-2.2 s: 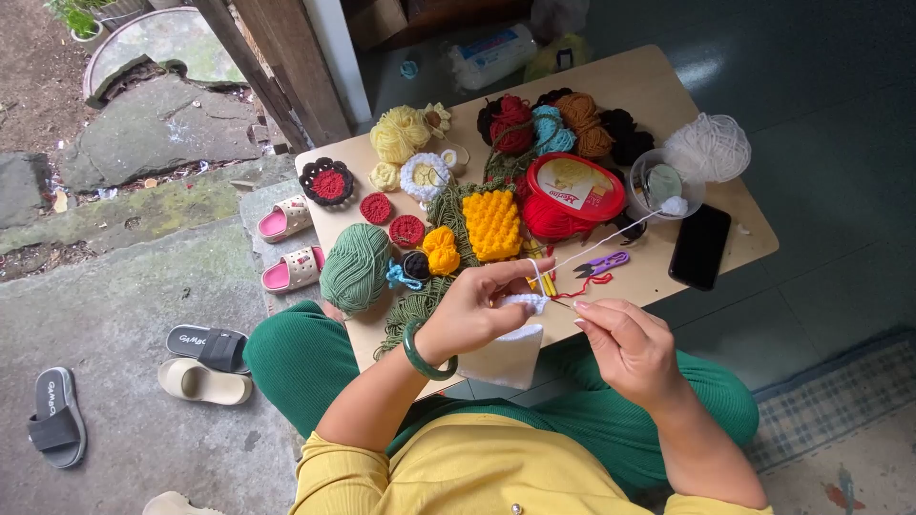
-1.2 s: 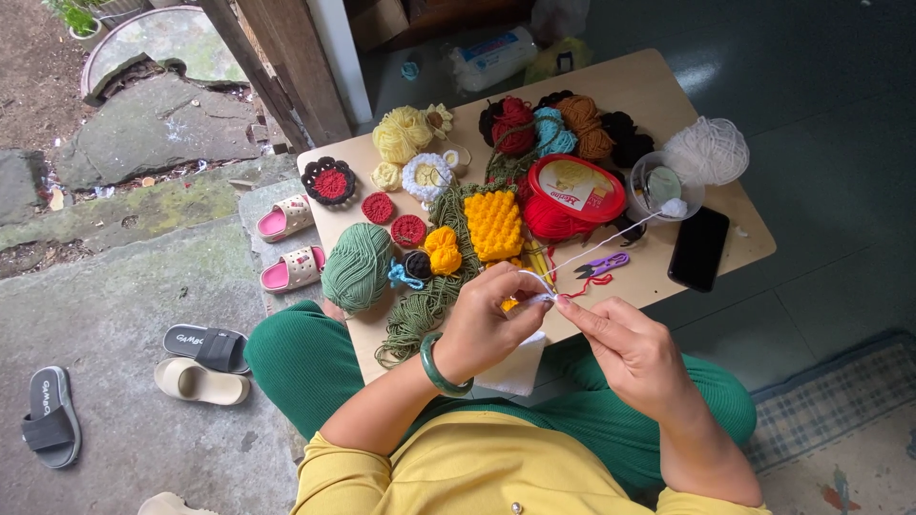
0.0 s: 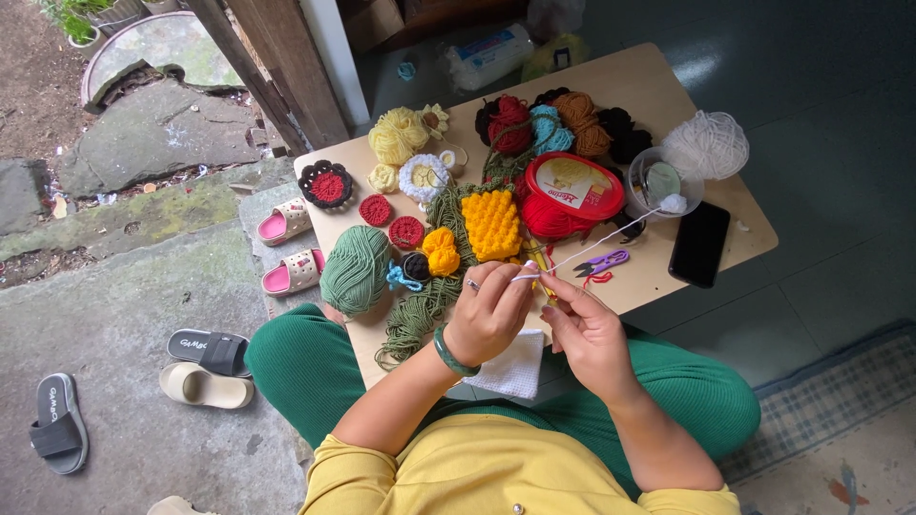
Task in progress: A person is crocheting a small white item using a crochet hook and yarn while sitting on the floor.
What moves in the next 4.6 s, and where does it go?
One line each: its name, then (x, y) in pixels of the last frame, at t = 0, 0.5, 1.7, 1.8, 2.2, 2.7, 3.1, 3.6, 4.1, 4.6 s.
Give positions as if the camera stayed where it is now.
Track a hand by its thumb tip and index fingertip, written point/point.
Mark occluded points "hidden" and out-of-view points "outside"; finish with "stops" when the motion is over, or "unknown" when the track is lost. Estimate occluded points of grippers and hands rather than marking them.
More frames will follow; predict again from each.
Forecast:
white crocheted piece: (511, 363) (512, 363) (513, 362) (512, 361) (514, 364) (504, 361) (520, 337) (532, 342) (513, 347) (523, 354)
yellow-handled crochet hook: (550, 295) (547, 288) (551, 293) (551, 292) (547, 286) (550, 293) (568, 309) (561, 308) (560, 309) (567, 316)
left hand: (528, 290)/(533, 267) (529, 283)/(526, 261) (529, 287)/(533, 272) (528, 285)/(530, 268) (537, 287)/(531, 254) (529, 296)/(535, 270) (545, 314)/(555, 282) (546, 309)/(546, 264) (524, 318)/(549, 279) (549, 327)/(556, 277)
right hand: (546, 314)/(543, 278) (546, 310)/(540, 276) (556, 311)/(547, 281) (555, 308)/(546, 278) (552, 300)/(549, 277) (571, 317)/(549, 286) (575, 326)/(559, 295) (574, 314)/(562, 300) (577, 331)/(572, 312) (586, 340)/(568, 312)

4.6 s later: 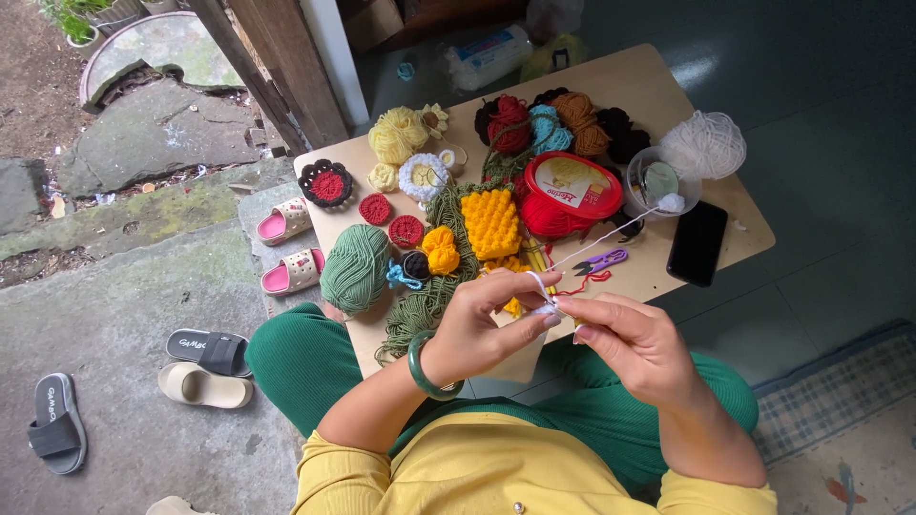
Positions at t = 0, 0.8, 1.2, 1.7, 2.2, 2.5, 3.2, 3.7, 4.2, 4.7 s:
white crocheted piece: (524, 349) (516, 359) (519, 353) (507, 352) (504, 354) (504, 353) (504, 359) (503, 348) (495, 344) (497, 374)
yellow-handled crochet hook: (568, 312) (596, 311) (588, 297) (577, 298) (569, 297) (566, 295) (560, 292) (560, 293) (560, 298) (563, 309)
left hand: (550, 322)/(558, 273) (560, 322)/(587, 264) (564, 315)/(571, 252) (551, 304)/(559, 256) (540, 302)/(551, 264) (537, 300)/(548, 265) (534, 285)/(541, 263) (541, 291)/(539, 243) (528, 297)/(535, 252) (540, 308)/(554, 279)
right hand: (587, 336)/(569, 308) (611, 328)/(590, 301) (611, 321)/(592, 296) (604, 333)/(579, 296) (595, 330)/(571, 295) (587, 326)/(566, 292) (568, 311)/(560, 280) (567, 302)/(562, 283) (584, 326)/(560, 294) (571, 319)/(556, 285)

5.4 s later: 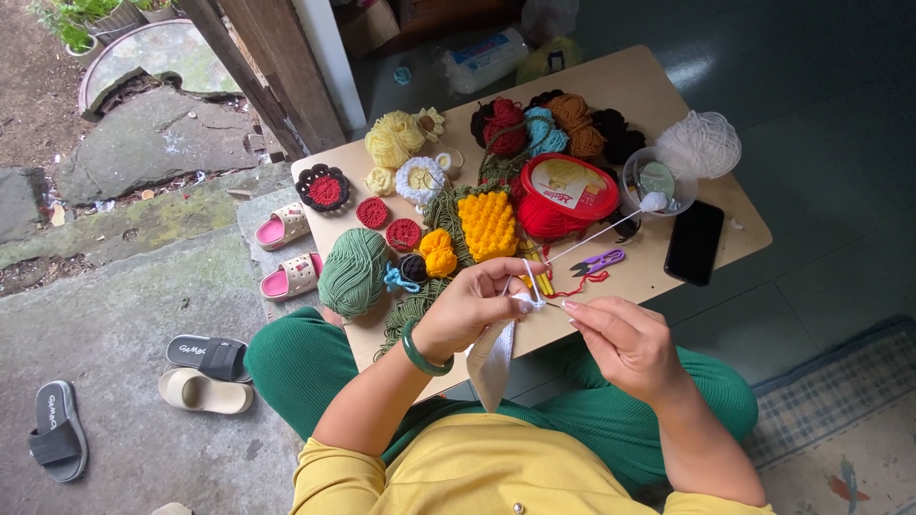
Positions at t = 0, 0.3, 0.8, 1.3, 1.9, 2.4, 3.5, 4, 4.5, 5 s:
white crocheted piece: (494, 352) (493, 356) (493, 356) (494, 362) (494, 363) (495, 375) (497, 380) (499, 356) stops
yellow-handled crochet hook: (558, 305) (560, 312) (559, 315) (574, 320) (561, 311) (559, 311) (558, 307) (554, 302) (570, 321) (561, 307)
left hand: (525, 305)/(543, 269) (529, 313)/(549, 275) (524, 311)/(546, 278) (540, 321)/(555, 278) (537, 316)/(546, 276) (536, 315)/(541, 279) (537, 309)/(535, 287) (526, 306)/(533, 264) stops
right hand: (578, 321)/(572, 305) (581, 331)/(573, 313) (582, 335)/(572, 316) (581, 334)/(568, 305) (583, 332)/(562, 306) (589, 339)/(558, 306) (565, 327)/(555, 302) (572, 320)/(554, 295) (574, 332)/(559, 303) (564, 317)/(569, 300)

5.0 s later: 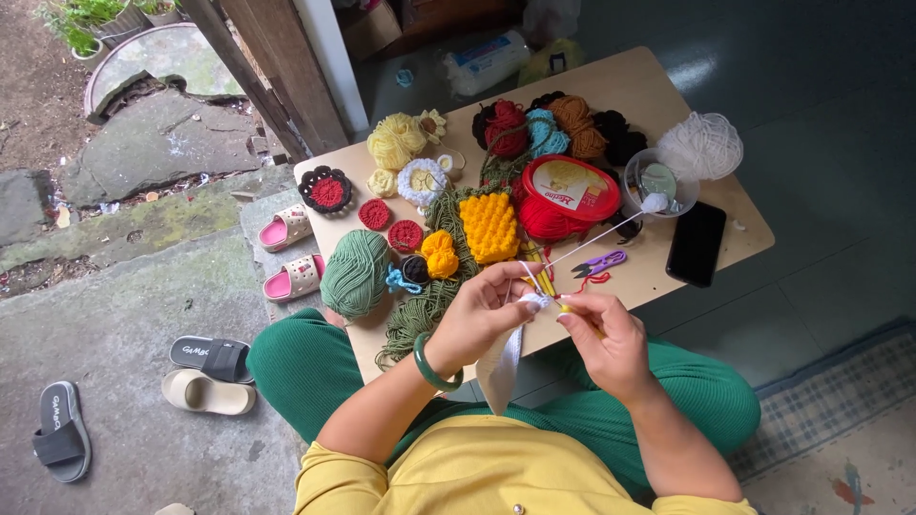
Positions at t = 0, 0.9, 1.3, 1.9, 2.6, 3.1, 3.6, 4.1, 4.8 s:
white crocheted piece: (499, 360) (496, 368) (495, 372) (497, 381) (497, 383) (501, 374) (498, 362) (498, 391) (495, 361)
yellow-handled crochet hook: (563, 308) (570, 324) (555, 312) (552, 309) (552, 307) (551, 311) (548, 307) (562, 322) (554, 327)
left hand: (532, 309)/(539, 268) (540, 322)/(553, 291) (532, 313)/(535, 288) (524, 314)/(539, 290) (528, 307)/(537, 284) (541, 308)/(536, 274) (528, 310)/(534, 280) (534, 323)/(548, 284) (520, 326)/(547, 298)
right hand: (565, 317)/(570, 301) (576, 338)/(562, 307) (574, 339)/(552, 310) (573, 338)/(548, 305) (563, 326)/(550, 300) (559, 319)/(550, 305) (571, 333)/(545, 302) (573, 320)/(561, 302) (573, 344)/(566, 328)

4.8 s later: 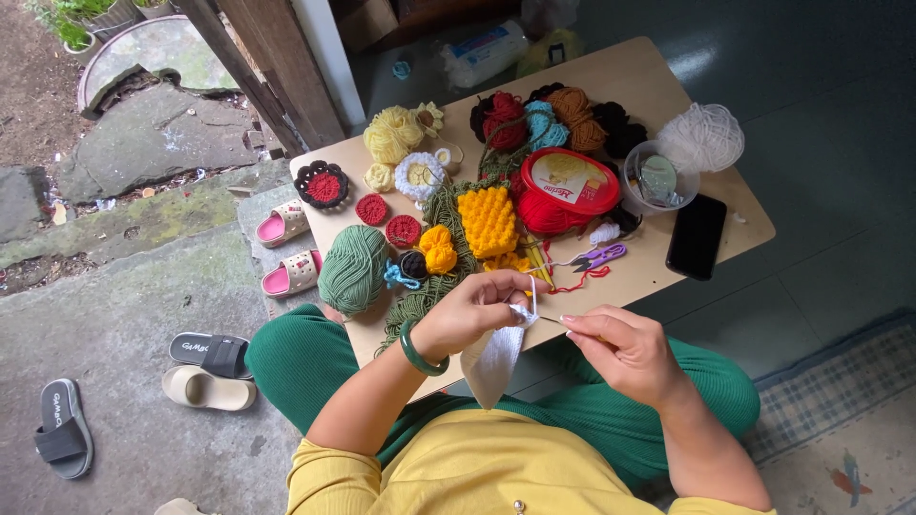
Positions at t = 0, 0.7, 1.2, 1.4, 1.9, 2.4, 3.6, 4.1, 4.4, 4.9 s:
white crocheted piece: (495, 355) (495, 355) (495, 355) (495, 355) (494, 363) (496, 371) (496, 384) (503, 362) (500, 355) (498, 387)
yellow-handled crochet hook: (555, 320) (558, 317) (558, 315) (558, 314) (572, 321) (555, 310) (553, 302) (552, 307) (549, 298) (564, 321)
left hand: (521, 320)/(548, 291) (525, 317)/(548, 284) (520, 314)/(549, 288) (520, 313)/(549, 289) (540, 319)/(558, 288) (531, 313)/(541, 280) (531, 300)/(537, 279) (535, 302)/(535, 268) (528, 303)/(533, 272) (541, 309)/(551, 280)
right hand: (574, 338)/(567, 322) (576, 335)/(568, 321) (576, 334)/(571, 316) (577, 334)/(571, 315) (579, 334)/(565, 301) (575, 338)/(554, 306) (563, 324)/(551, 297) (554, 314)/(546, 295) (572, 321)/(545, 292) (572, 312)/(563, 298)

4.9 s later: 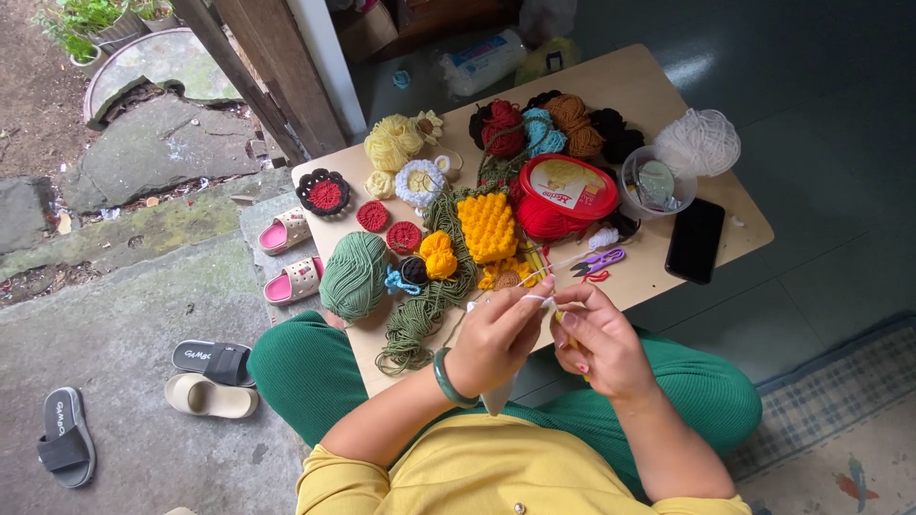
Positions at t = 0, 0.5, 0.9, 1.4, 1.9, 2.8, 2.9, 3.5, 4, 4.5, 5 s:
white crocheted piece: (498, 392) (500, 359) (495, 367) (494, 379) (493, 392) (504, 387) (504, 387) (505, 388) (499, 366) (498, 398) (502, 364)
yellow-handled crochet hook: (564, 326) (553, 308) (573, 330) (550, 319) (550, 318) (548, 308) (550, 309) (550, 311) (546, 309) (559, 319) (554, 323)
left hand: (540, 314)/(550, 285) (527, 316)/(540, 277) (537, 324)/(552, 299) (525, 325)/(538, 295) (527, 317)/(542, 293) (525, 314)/(533, 284) (532, 312)/(529, 294) (530, 315)/(534, 284) (522, 320)/(537, 282) (537, 323)/(540, 281) (525, 328)/(540, 294)
right hand: (571, 317)/(562, 303) (568, 326)/(567, 311) (585, 341)/(569, 314) (573, 348)/(550, 317) (572, 350)/(550, 319) (555, 332)/(546, 305) (552, 329)/(545, 308) (554, 326)/(550, 306) (573, 339)/(545, 308) (573, 320)/(564, 309) (569, 337)/(568, 325)

